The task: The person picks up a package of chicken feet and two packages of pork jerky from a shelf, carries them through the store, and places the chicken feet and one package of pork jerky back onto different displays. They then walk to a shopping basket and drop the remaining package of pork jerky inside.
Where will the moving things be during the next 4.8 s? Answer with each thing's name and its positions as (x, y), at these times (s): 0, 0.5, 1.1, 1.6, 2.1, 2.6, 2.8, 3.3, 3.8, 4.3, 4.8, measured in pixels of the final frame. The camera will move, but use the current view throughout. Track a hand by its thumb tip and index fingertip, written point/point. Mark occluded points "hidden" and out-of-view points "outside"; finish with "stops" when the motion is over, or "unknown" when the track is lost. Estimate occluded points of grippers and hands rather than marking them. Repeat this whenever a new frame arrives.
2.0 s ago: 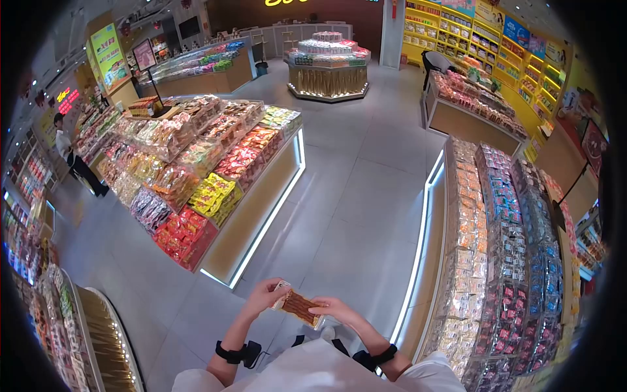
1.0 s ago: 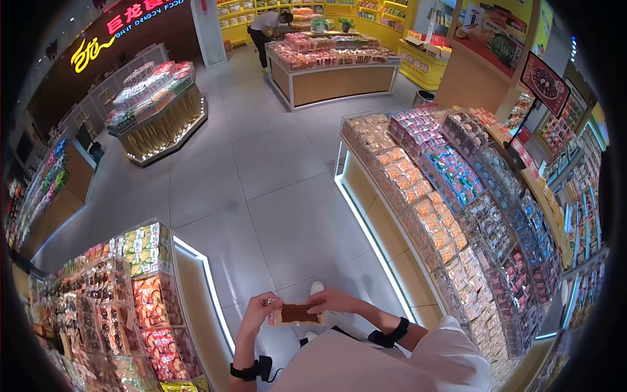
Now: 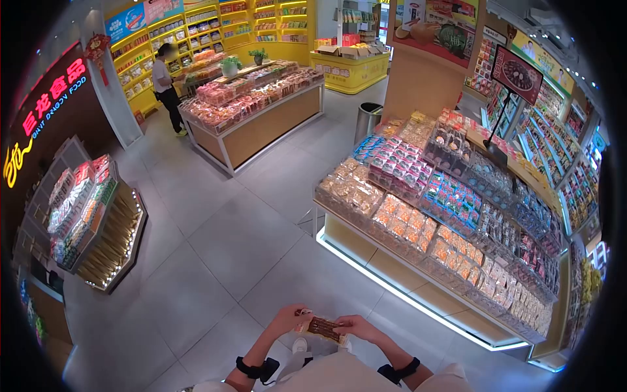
clear package of brown pork jerky sticks: (322, 328) (307, 333) (340, 342) (429, 347) (506, 329) (543, 308) (550, 318) hidden hidden hidden hidden
left hand: (313, 314)/(310, 313) (302, 320)/(301, 316) (334, 327)/(333, 324) (434, 335)/(431, 334) (491, 328)/(502, 323) (538, 306)/(548, 304) (546, 315)/(553, 314) unknown
right hand: (335, 329)/(333, 327) (320, 339)/(319, 336) (352, 346)/(349, 343) (435, 354)/(433, 352) (507, 338)/(504, 336) (542, 317)/(539, 316) (549, 325)/(547, 324) unknown

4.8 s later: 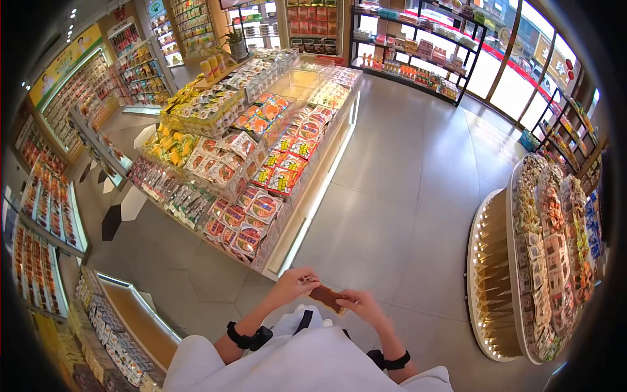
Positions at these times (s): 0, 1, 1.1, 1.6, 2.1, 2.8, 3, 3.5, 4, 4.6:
clear package of brown pork jerky sticks: (326, 296) (395, 107) (396, 97) (393, 71) (395, 56) (434, 77) (448, 83) (475, 97) (508, 104) (533, 122)
left hand: (318, 285)/(317, 282) (387, 100)/(385, 101) (389, 91)/(388, 92) (389, 64)/(388, 65) (393, 51)/(392, 52) (435, 74)/(434, 74) (451, 79)/(451, 79) (471, 90)/(470, 91) (498, 94)/(500, 96) (531, 116)/(531, 118)
right hand: (338, 303)/(338, 296) (405, 110)/(404, 111) (405, 100)/(405, 101) (400, 76)/(400, 77) (402, 60)/(401, 62) (438, 80)/(437, 82) (451, 88)/(450, 90) (478, 100)/(477, 100) (509, 106)/(509, 107) (533, 124)/(533, 125)

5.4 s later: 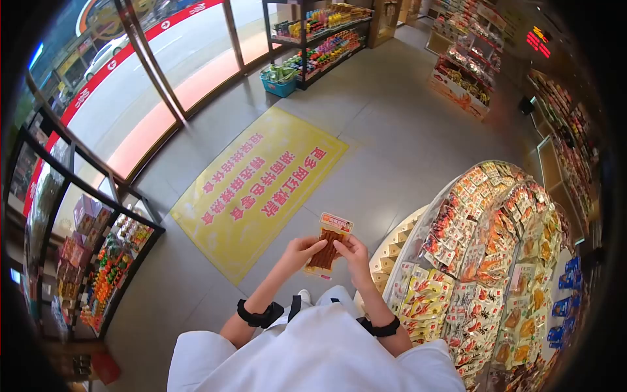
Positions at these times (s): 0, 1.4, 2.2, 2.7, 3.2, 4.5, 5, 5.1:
clear package of brown pork jerky sticks: (326, 246) (470, 89) (515, 109) (538, 123) (556, 147) (579, 207) (585, 228) (586, 233)
left hand: (323, 243)/(321, 247) (469, 85)/(466, 85) (517, 105)/(515, 107) (541, 121)/(539, 121) (558, 145)/(557, 145) (580, 206)/(580, 206) (587, 228)/(586, 228) (587, 233)/(587, 233)
right hand: (335, 241)/(334, 238) (471, 91)/(468, 92) (514, 109)/(513, 110) (537, 123)/(536, 124) (554, 147)/(553, 148) (578, 207)/(578, 209) (585, 229)/(584, 230) (586, 234)/(585, 234)

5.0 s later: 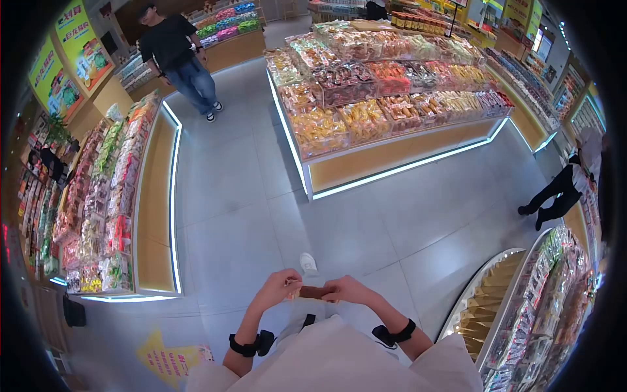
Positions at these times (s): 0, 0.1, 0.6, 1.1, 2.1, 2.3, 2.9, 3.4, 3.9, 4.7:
clear package of brown pork jerky sticks: (311, 292) (312, 258) (315, 150) (311, 102) (250, 72) (238, 67) (234, 47) (226, 39) (229, 31) (247, 21)
left hand: (301, 283)/(299, 282) (302, 246)/(299, 245) (311, 137)/(309, 139) (309, 92)/(306, 94) (251, 68)/(251, 69) (236, 62)/(235, 64) (231, 44)/(230, 45) (224, 37)/(223, 38) (228, 28)/(228, 30) (228, 17)/(229, 17)
right hand: (325, 298)/(324, 294) (326, 267)/(326, 265) (323, 157)/(324, 159) (316, 109)/(316, 111) (251, 71)/(255, 76) (240, 66)/(243, 69) (241, 45)/(241, 48) (232, 37)/(232, 39) (231, 31)/(231, 32) (249, 20)/(249, 21)

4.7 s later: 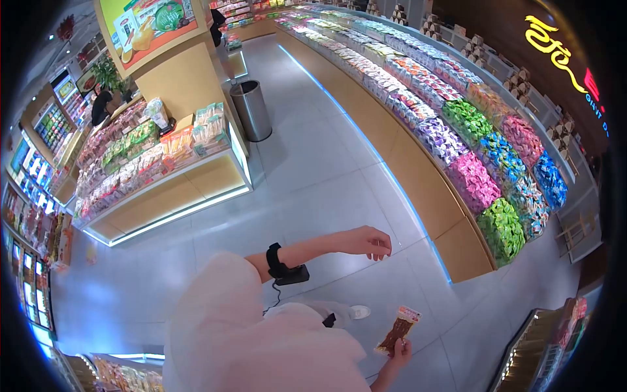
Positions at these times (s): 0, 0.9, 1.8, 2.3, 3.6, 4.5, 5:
clear package of brown pork jerky sticks: (399, 330) (485, 371) (488, 331) (521, 325) (573, 324) hidden hidden
right hand: (399, 340)/(398, 341) (498, 376)/(493, 376) (500, 337)/(496, 337) (530, 327)/(526, 329) unknown

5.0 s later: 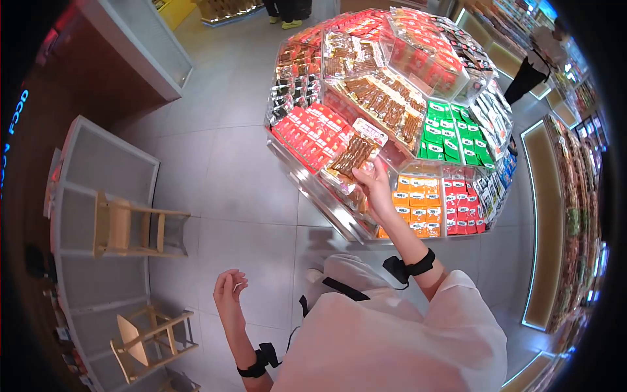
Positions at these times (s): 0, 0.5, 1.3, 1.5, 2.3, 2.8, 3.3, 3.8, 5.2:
clear package of brown pork jerky sticks: (357, 153) (320, 100) (355, 88) (350, 78) (348, 72) (344, 65) (352, 71) (352, 71) hidden
left hand: (228, 274)/(237, 271) (193, 136)/(199, 138) (243, 52)/(246, 56) (249, 51)/(251, 55) (267, 44)/(270, 48) (316, 40)/(321, 36) (331, 57)/(341, 51) (320, 56)/(326, 50) (133, 120)/(134, 119)
right hand: (355, 171)/(360, 158) (310, 99)/(315, 98) (348, 82)/(346, 85) (343, 70)/(346, 72) (329, 68)/(342, 56) (325, 63)/(332, 58) (335, 64)/(342, 58) (329, 61)/(341, 55) (90, 45)/(94, 43)

